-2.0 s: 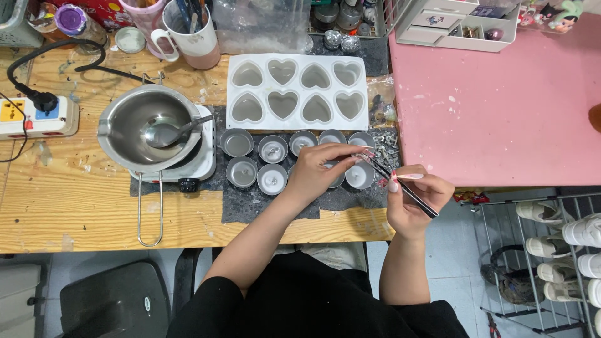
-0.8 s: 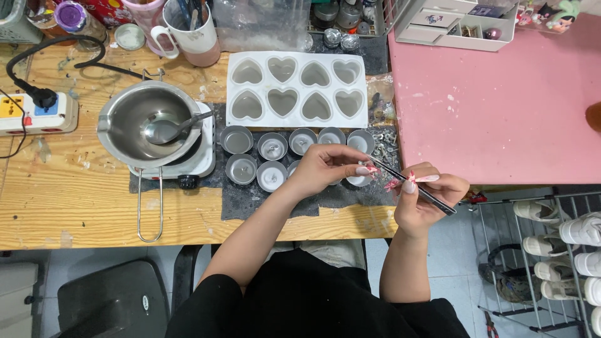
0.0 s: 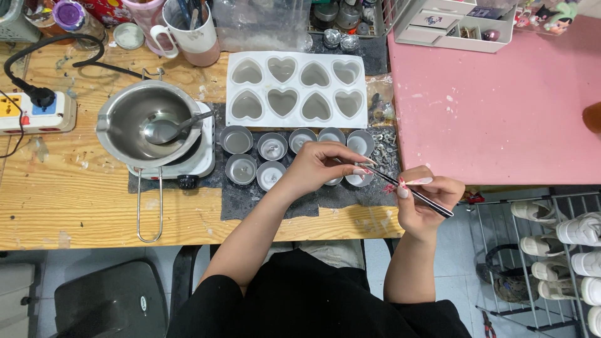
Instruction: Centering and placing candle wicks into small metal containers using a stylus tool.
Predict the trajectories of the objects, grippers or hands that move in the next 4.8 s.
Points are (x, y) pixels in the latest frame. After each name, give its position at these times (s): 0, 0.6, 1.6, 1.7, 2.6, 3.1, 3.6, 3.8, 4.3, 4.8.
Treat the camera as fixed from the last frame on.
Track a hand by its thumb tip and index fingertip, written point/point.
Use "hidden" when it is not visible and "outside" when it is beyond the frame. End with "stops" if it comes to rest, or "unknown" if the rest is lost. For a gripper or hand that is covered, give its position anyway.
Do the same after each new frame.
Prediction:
metal tweezers: (409, 191) (412, 191) (352, 172) (328, 162) (262, 133) (265, 132) (265, 131) (265, 130) (286, 113) (368, 139)
candle wick with metal tab: (361, 164) (359, 164) (299, 160) (281, 157) (240, 139) stops
left hand: (354, 170)/(361, 160) (356, 172)/(363, 162) (294, 201)/(298, 181) (286, 199)/(286, 180) (269, 181)/(234, 155) (271, 179)/(235, 153) (271, 177)/(234, 152) (271, 176)/(234, 152) (271, 178)/(236, 150) (299, 177)/(290, 148)
right hand: (400, 184)/(430, 180) (401, 184)/(433, 181) (345, 170)/(367, 160) (322, 158)/(340, 148) (258, 138)/(256, 125) (259, 136)/(259, 123) (259, 135)/(259, 123) (259, 135)/(260, 122) (274, 114)/(285, 99) (366, 132)/(374, 126)

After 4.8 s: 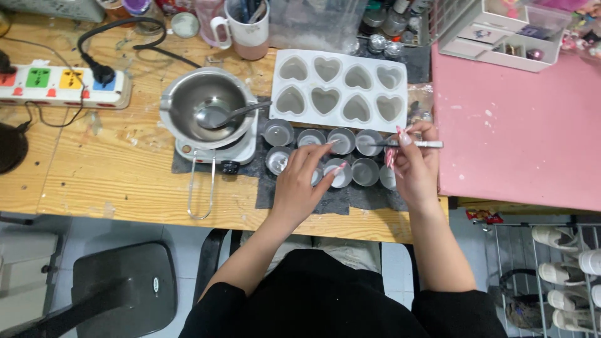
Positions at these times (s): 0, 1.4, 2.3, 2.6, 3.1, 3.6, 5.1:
metal tweezers: (406, 144) (471, 192) (446, 183) (438, 180) (435, 179) (434, 180) (396, 144)
left hand: (335, 173)/(330, 144) (423, 164)/(423, 161) (405, 156)/(415, 136) (411, 136)/(412, 135) (415, 129)/(413, 128) (411, 117)/(415, 114) (349, 139)/(358, 130)
right hand: (405, 136)/(412, 131) (473, 184)/(489, 186) (435, 171)/(452, 172) (429, 171)/(437, 169) (427, 171)/(434, 170) (428, 169)/(433, 170) (388, 141)/(401, 133)

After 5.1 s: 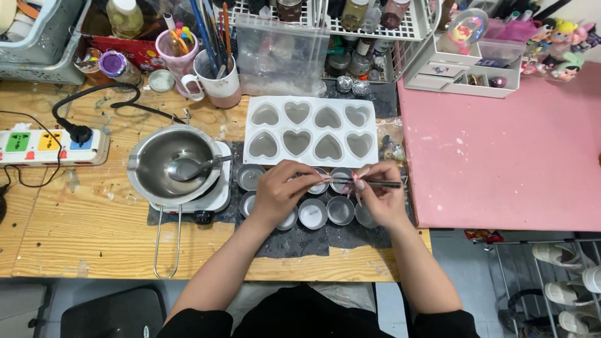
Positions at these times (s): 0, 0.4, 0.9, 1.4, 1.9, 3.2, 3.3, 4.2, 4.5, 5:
metal tweezers: (366, 182) (359, 203) (373, 194) (385, 183) (367, 188) (374, 186) stops
candle wick with metal tab: (328, 178) (326, 180) (310, 168) (328, 176) stops
left hand: (314, 185)/(321, 176) (316, 183)/(319, 177) (302, 170)/(307, 165) (317, 181)/(321, 172) (320, 184)/(320, 174) (322, 187)/(326, 176) stops
right hand: (359, 180)/(370, 171) (346, 202)/(353, 196) (352, 198)/(365, 191) (377, 177)/(391, 170) (360, 188)/(380, 179) (370, 182)/(388, 174) stops

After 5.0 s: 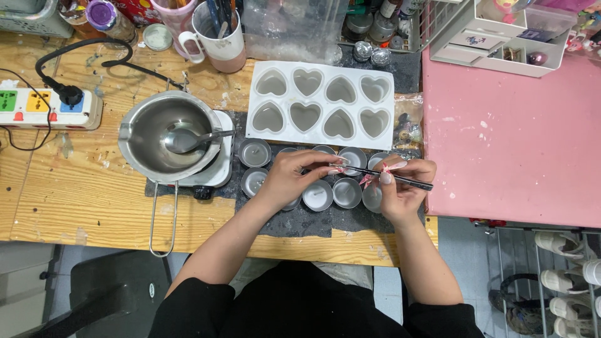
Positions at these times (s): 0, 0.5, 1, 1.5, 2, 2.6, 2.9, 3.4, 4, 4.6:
metal tweezers: (389, 177) (414, 167) (392, 155) (376, 156) (379, 157) (380, 158) (379, 160) (386, 150) (407, 132) (397, 129)
candle wick with metal tab: (340, 165) (345, 155) (342, 156) (333, 155) (337, 157) (337, 157) (336, 157) (338, 143) (378, 127) (372, 124)
left hand: (332, 172)/(338, 159) (331, 169)/(337, 154) (333, 174)/(339, 149) (329, 167)/(333, 152) (329, 166)/(332, 155) (330, 165)/(334, 154) (330, 165)/(334, 154) (325, 160)/(327, 138) (321, 159)/(323, 140) (320, 160)/(323, 139)
right hand: (384, 172)/(405, 165) (407, 157)/(428, 159) (377, 153)/(397, 137) (364, 155)/(384, 137) (368, 157)/(386, 141) (369, 158)/(386, 144) (368, 160)/(383, 145) (376, 148)/(398, 137) (402, 129)/(416, 123) (393, 128)/(404, 120)

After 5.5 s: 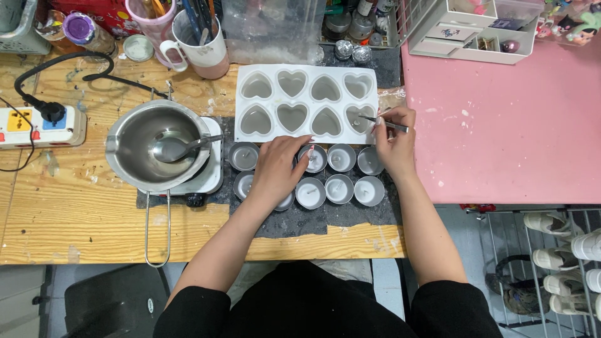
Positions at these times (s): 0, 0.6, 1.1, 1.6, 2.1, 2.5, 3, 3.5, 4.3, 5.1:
left hand: (307, 158)/(308, 137) (317, 144)/(322, 128) (355, 110)/(348, 105) (354, 113)/(350, 109) (354, 107)/(352, 105) (354, 110)/(352, 108) (356, 110)/(353, 106) (358, 111)/(355, 108) (359, 111)/(357, 108) (346, 119)/(355, 107)
right hand: (377, 121)/(389, 114) (377, 123)/(389, 117) (374, 124)/(385, 118) (374, 125)/(386, 117) (374, 123)/(386, 116) (374, 123)/(385, 115) (371, 123)/(381, 116) (372, 121)/(386, 112) (373, 120)/(382, 113) (370, 118)/(377, 108)

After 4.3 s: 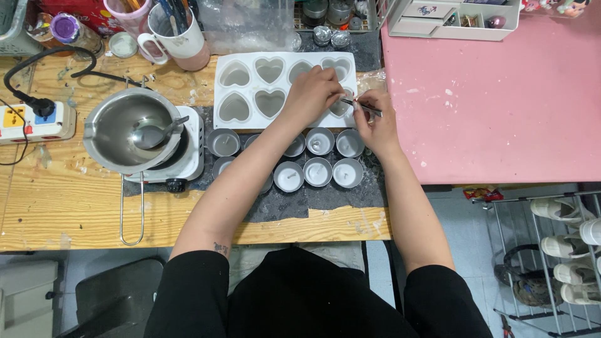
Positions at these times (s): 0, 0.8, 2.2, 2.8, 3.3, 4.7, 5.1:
metal tweezers: (360, 106) (358, 104) (366, 102) (363, 102) (386, 114) (408, 141) (424, 153)
left hand: (341, 98)/(339, 95) (329, 106)/(337, 94) (325, 102)/(332, 92) (317, 126)/(321, 111) (322, 148)/(326, 128) (363, 163)/(367, 146) (362, 158)/(368, 136)
right hand: (355, 106)/(363, 98) (352, 104)/(358, 93) (360, 99)/(373, 88) (358, 101)/(366, 86) (379, 110)/(391, 101) (406, 140)/(418, 126) (422, 145)/(446, 140)

